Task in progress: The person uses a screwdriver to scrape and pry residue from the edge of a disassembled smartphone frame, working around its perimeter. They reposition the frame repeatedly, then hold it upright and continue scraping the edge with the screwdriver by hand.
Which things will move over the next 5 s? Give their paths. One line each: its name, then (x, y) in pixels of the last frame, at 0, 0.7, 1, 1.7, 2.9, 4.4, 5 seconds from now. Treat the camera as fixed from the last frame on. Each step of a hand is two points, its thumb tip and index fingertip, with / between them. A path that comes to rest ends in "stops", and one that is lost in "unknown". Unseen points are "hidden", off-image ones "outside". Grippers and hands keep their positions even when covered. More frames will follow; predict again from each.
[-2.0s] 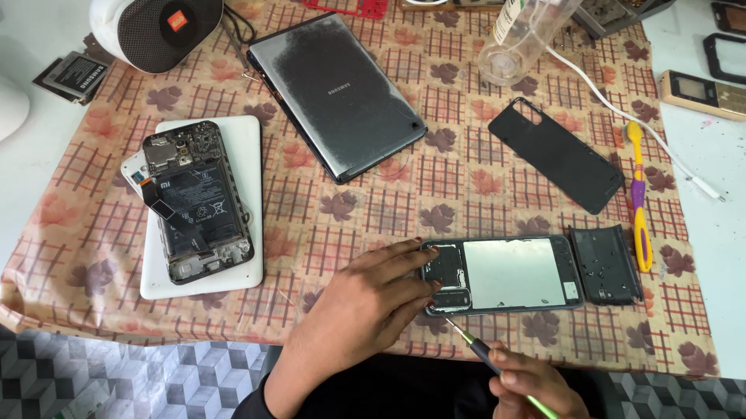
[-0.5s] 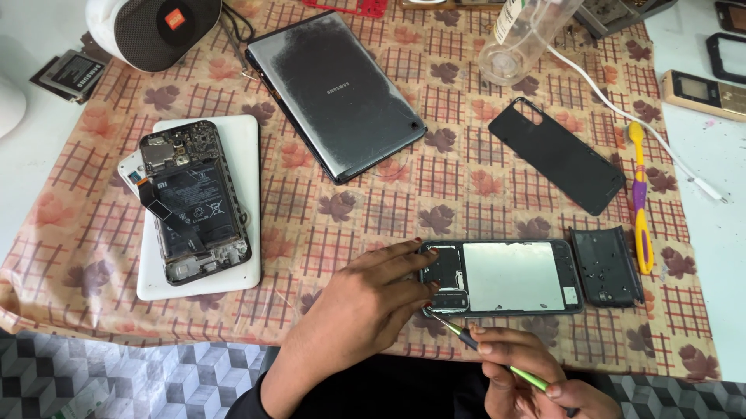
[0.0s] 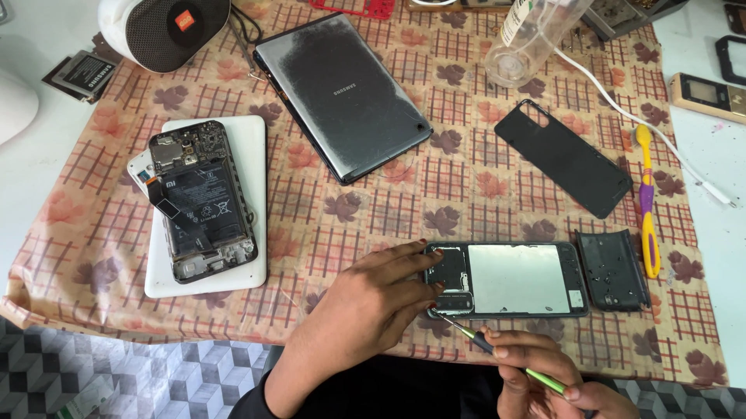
green and black screwdriver: (513, 362) (512, 361) (510, 361) (514, 361) (485, 377) (468, 309) (466, 292)
right hand: (506, 361)/(512, 351) (509, 361)/(527, 358) (504, 366)/(531, 367) (507, 358)/(523, 355) (476, 393)/(482, 373) (447, 324)/(469, 293) (467, 316)/(495, 271)

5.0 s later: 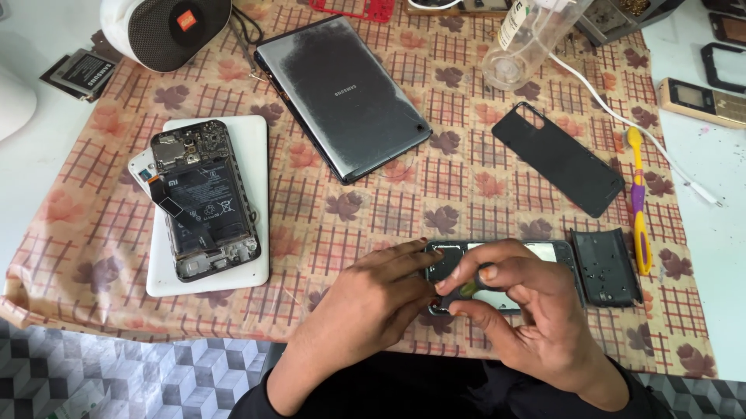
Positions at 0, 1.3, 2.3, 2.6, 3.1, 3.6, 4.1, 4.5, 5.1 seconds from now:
left hand: (427, 306)/(433, 288) (431, 301)/(434, 281) (447, 319)/(457, 279) (464, 306)/(455, 280) (460, 312)/(454, 281) (461, 313)/(455, 283) (465, 315)/(470, 281) (462, 321)/(451, 284) (456, 315)/(464, 287)
right hand: (465, 314)/(492, 269) (473, 298)/(501, 257) (485, 328)/(478, 260) (505, 337)/(499, 264) (503, 352)/(495, 273) (494, 363)/(480, 281) (511, 347)/(505, 264) (483, 361)/(483, 282) (492, 356)/(492, 276)

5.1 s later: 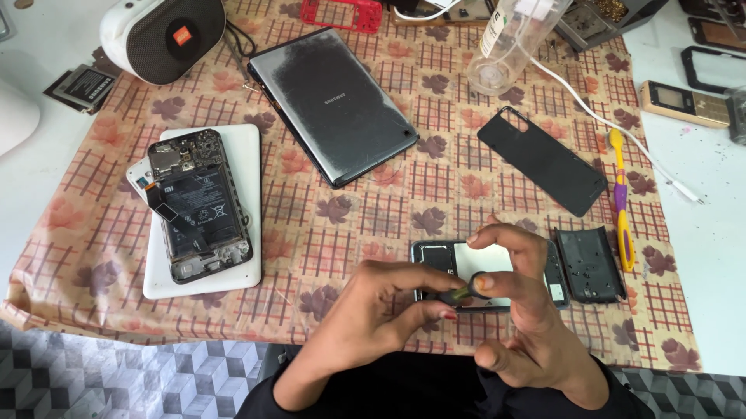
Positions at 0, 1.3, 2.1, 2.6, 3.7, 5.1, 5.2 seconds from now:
green and black screwdriver: (458, 293) (470, 290) (483, 292) (516, 308) (500, 356) (511, 320) (507, 311)
left hand: (448, 316)/(456, 288) (410, 305)/(415, 291) (417, 319)/(414, 307) (420, 337)/(419, 315) (396, 302)/(423, 289) (414, 305)/(425, 281) (416, 306)/(427, 282)
right hand: (482, 354)/(480, 276) (464, 310)/(506, 261) (487, 306)/(531, 264) (520, 319)/(583, 289) (562, 372)/(495, 352) (507, 326)/(559, 311) (506, 312)/(554, 291)

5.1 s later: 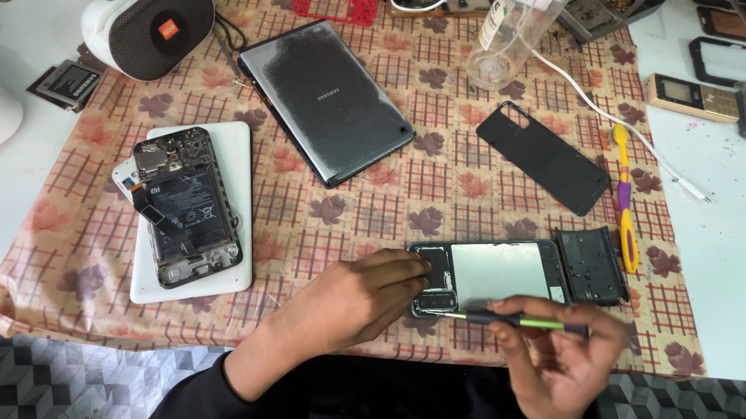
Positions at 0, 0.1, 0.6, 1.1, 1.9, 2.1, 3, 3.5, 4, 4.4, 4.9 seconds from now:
green and black screwdriver: (511, 320) (507, 310) (508, 319) (491, 359) (492, 360) (498, 342) (478, 323) (462, 304) (460, 313) (448, 316) (468, 312)
right hand: (506, 325)/(559, 310) (505, 311)/(555, 290) (502, 319)/(553, 315) (496, 353)/(526, 355) (484, 358)/(511, 360) (489, 350)/(535, 345) (457, 331)/(522, 315) (469, 314)/(475, 281) (450, 335)/(488, 292) (432, 349)/(460, 304) (472, 330)/(493, 305)

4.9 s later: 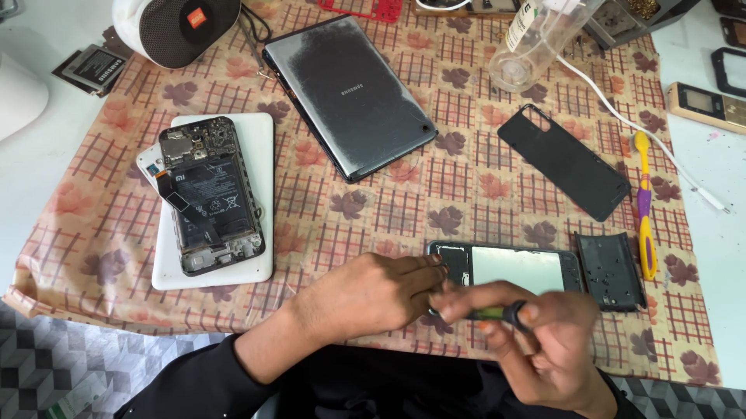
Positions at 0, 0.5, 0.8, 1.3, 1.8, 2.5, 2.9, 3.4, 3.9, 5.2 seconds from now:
green and black screwdriver: (481, 313) (483, 309) (563, 314) (556, 338) (550, 340) (542, 337) (539, 335) (540, 337) (538, 335) (503, 323)
left hand: (412, 298)/(423, 289) (412, 301)/(436, 285) (412, 324)/(421, 303) (405, 349)/(413, 329) (408, 345)/(408, 332) (402, 345)/(411, 317) (405, 339)/(414, 320) (398, 344)/(406, 320) (415, 329)/(420, 318) (423, 315)/(420, 301)
right hand: (484, 331)/(508, 306) (478, 319)/(537, 287) (562, 317)/(643, 300) (546, 340)/(618, 341) (540, 345)/(614, 336) (541, 341)/(608, 326) (540, 340)/(608, 321) (543, 342)/(609, 327) (540, 343)/(608, 326) (496, 333)/(569, 334)

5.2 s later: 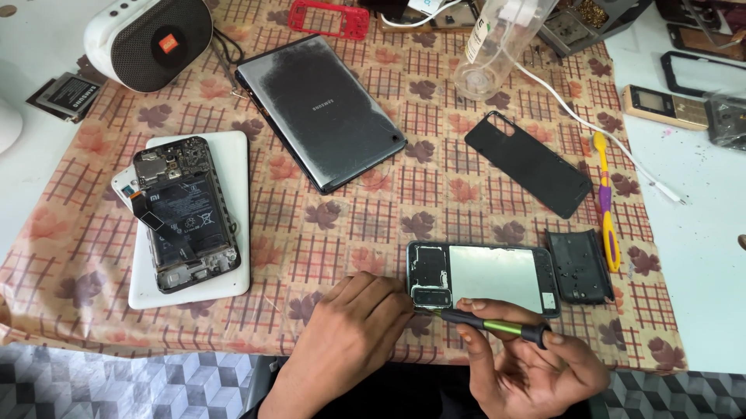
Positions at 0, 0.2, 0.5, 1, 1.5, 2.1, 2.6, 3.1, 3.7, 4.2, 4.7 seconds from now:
green and black screwdriver: (485, 324) (473, 308) (437, 283) (452, 297) (451, 300) (451, 289) (446, 267) (455, 273) (467, 338) (469, 338) (464, 342)
left hand: (407, 321)/(403, 306) (406, 319)/(403, 298) (406, 319)/(406, 297) (408, 319)/(407, 298) (409, 314)/(407, 294) (400, 312)/(398, 294) (399, 304)/(394, 292) (402, 305)/(398, 291) (402, 307)/(404, 291) stops
right hand: (479, 334)/(547, 330) (469, 318)/(521, 298) (447, 306)/(459, 266) (446, 315)/(478, 283) (451, 320)/(470, 295) (442, 303)/(488, 270) (450, 281)/(471, 245) (450, 289)/(488, 251) (450, 341)/(487, 340) (468, 343)/(498, 351) (463, 351)/(486, 360)

